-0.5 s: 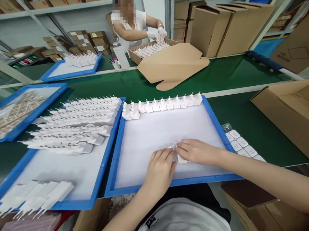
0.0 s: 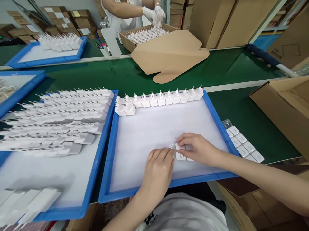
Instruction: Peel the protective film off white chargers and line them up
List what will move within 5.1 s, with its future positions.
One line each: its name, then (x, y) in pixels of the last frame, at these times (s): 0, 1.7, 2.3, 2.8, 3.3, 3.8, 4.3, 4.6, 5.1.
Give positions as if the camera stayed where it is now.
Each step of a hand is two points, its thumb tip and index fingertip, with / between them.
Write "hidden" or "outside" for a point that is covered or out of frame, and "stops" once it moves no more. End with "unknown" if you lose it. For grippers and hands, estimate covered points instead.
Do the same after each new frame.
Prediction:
white USB charger: (43, 201) (97, 200) (171, 186) (172, 190) stops
white charger faceplate: (180, 146) (186, 170) (177, 178) (172, 190) stops
clear plastic film sheet: (174, 151) (179, 154) stops
left hand: (172, 157)/(175, 151) (108, 198)/(93, 193) (184, 188)/(178, 181) (184, 191)/(181, 182) (183, 191)/(180, 182) (183, 190)/(181, 182) (184, 193)/(181, 181) (189, 196)/(181, 182) (186, 195)/(181, 180)
right hand: (179, 150)/(180, 151) (184, 166)/(186, 168) (183, 187)/(178, 182) (184, 198)/(176, 199) (183, 200)/(175, 195) (184, 198)/(172, 192) (185, 198)/(176, 188) (184, 197)/(179, 179) (182, 194)/(175, 184)

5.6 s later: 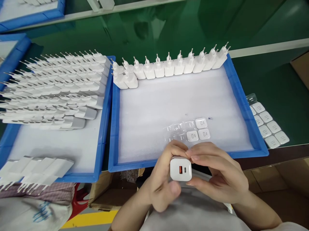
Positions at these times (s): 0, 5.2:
white USB charger: (181, 169) (139, 78)
white USB charger: (60, 168) (147, 149)
left hand: (183, 185)/(191, 162) (147, 149)/(140, 135)
right hand: (189, 177)/(191, 159) (197, 126)/(193, 126)

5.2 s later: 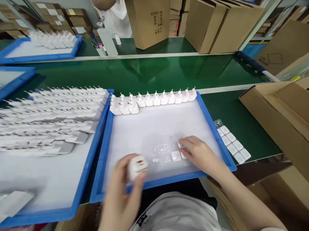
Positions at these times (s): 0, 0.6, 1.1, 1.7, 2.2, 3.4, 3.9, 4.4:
white USB charger: (138, 167) (172, 161) (162, 160) (160, 179) (160, 178) (164, 183) stops
white charger faceplate: (182, 144) (180, 139) (180, 151) (179, 152) (176, 161) (165, 182) stops
left hand: (137, 172)/(131, 158) (173, 165)/(174, 153) (163, 162)/(161, 151) (157, 175)/(161, 164) (154, 176)/(164, 165) (173, 182)/(171, 172) stops
right hand: (182, 148)/(179, 148) (185, 134)/(184, 140) (185, 148)/(182, 149) (183, 151)/(179, 152) (178, 171)/(178, 169) (177, 184)/(165, 186) (180, 193)/(163, 187) (176, 194)/(167, 183)

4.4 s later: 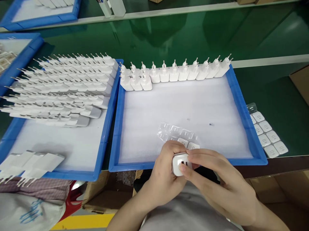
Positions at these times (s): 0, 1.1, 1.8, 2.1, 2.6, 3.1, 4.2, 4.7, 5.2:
white USB charger: (181, 165) (181, 169) (180, 167) (185, 168) outside outside (219, 210) (158, 87) (155, 82)
white charger faceplate: (182, 165) (181, 169) (180, 167) (185, 168) outside hidden (228, 224) hidden hidden
left hand: (190, 165)/(190, 155) (174, 169)/(194, 161) (185, 168)/(192, 160) (181, 169)/(193, 160) unknown
right hand: (192, 178)/(186, 169) (191, 176)/(189, 160) (191, 174)/(185, 155) (197, 176)/(193, 172) unknown

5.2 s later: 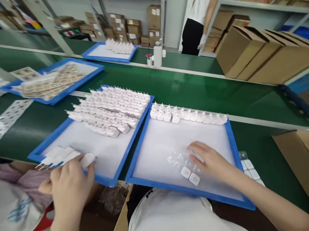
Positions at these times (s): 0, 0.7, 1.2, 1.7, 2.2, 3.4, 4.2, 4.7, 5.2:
white USB charger: (87, 161) (175, 159) (176, 161) (176, 161) (161, 155) (182, 171) (183, 178) (184, 179) (186, 182)
white charger faceplate: (186, 173) (185, 170) (185, 172) (203, 181) (192, 159) (194, 167) (186, 176) (187, 177) (187, 181)
clear plastic film sheet: (183, 165) (183, 163) (186, 168) (196, 171) (174, 153) stops
left hand: (96, 161)/(89, 155) (178, 159)/(176, 157) (180, 160)/(177, 160) (180, 160)/(178, 159) (165, 154)/(163, 150) (193, 184)/(185, 163) (195, 180)/(193, 174) (193, 183)/(191, 177) (200, 185)/(194, 177)
right hand: (190, 153)/(185, 149) (187, 173)/(183, 169) (188, 169)/(186, 173) (209, 175)/(210, 180) (190, 161)/(188, 156) (198, 174)/(194, 158) (195, 181)/(187, 180) (197, 181)/(188, 181) (199, 187)/(198, 173)

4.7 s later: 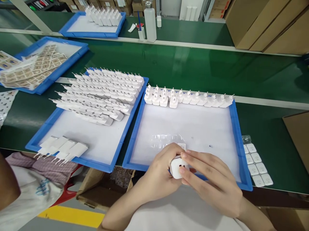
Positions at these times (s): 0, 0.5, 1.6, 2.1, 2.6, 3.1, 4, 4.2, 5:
white USB charger: (178, 167) (180, 170) (183, 170) (181, 168) (180, 166) (180, 169) (171, 162) (187, 129) (182, 107)
white charger faceplate: (179, 167) (180, 170) (183, 170) (181, 168) (181, 166) (181, 168) (172, 162) (188, 128) hidden
left hand: (187, 172)/(185, 167) (194, 174)/(188, 166) (180, 160)/(189, 165) (185, 170)/(190, 163) (176, 154)/(188, 163) (179, 160)/(189, 165) (184, 169)/(171, 136) (152, 157)/(144, 123) (84, 154)/(74, 148)
right hand: (190, 172)/(180, 172) (191, 179)/(189, 166) (191, 178)/(187, 170) (190, 174)/(186, 163) (189, 170)/(184, 175) (186, 175)/(178, 159) (174, 167)/(169, 154) (183, 134)/(181, 124) (181, 120)/(178, 108)

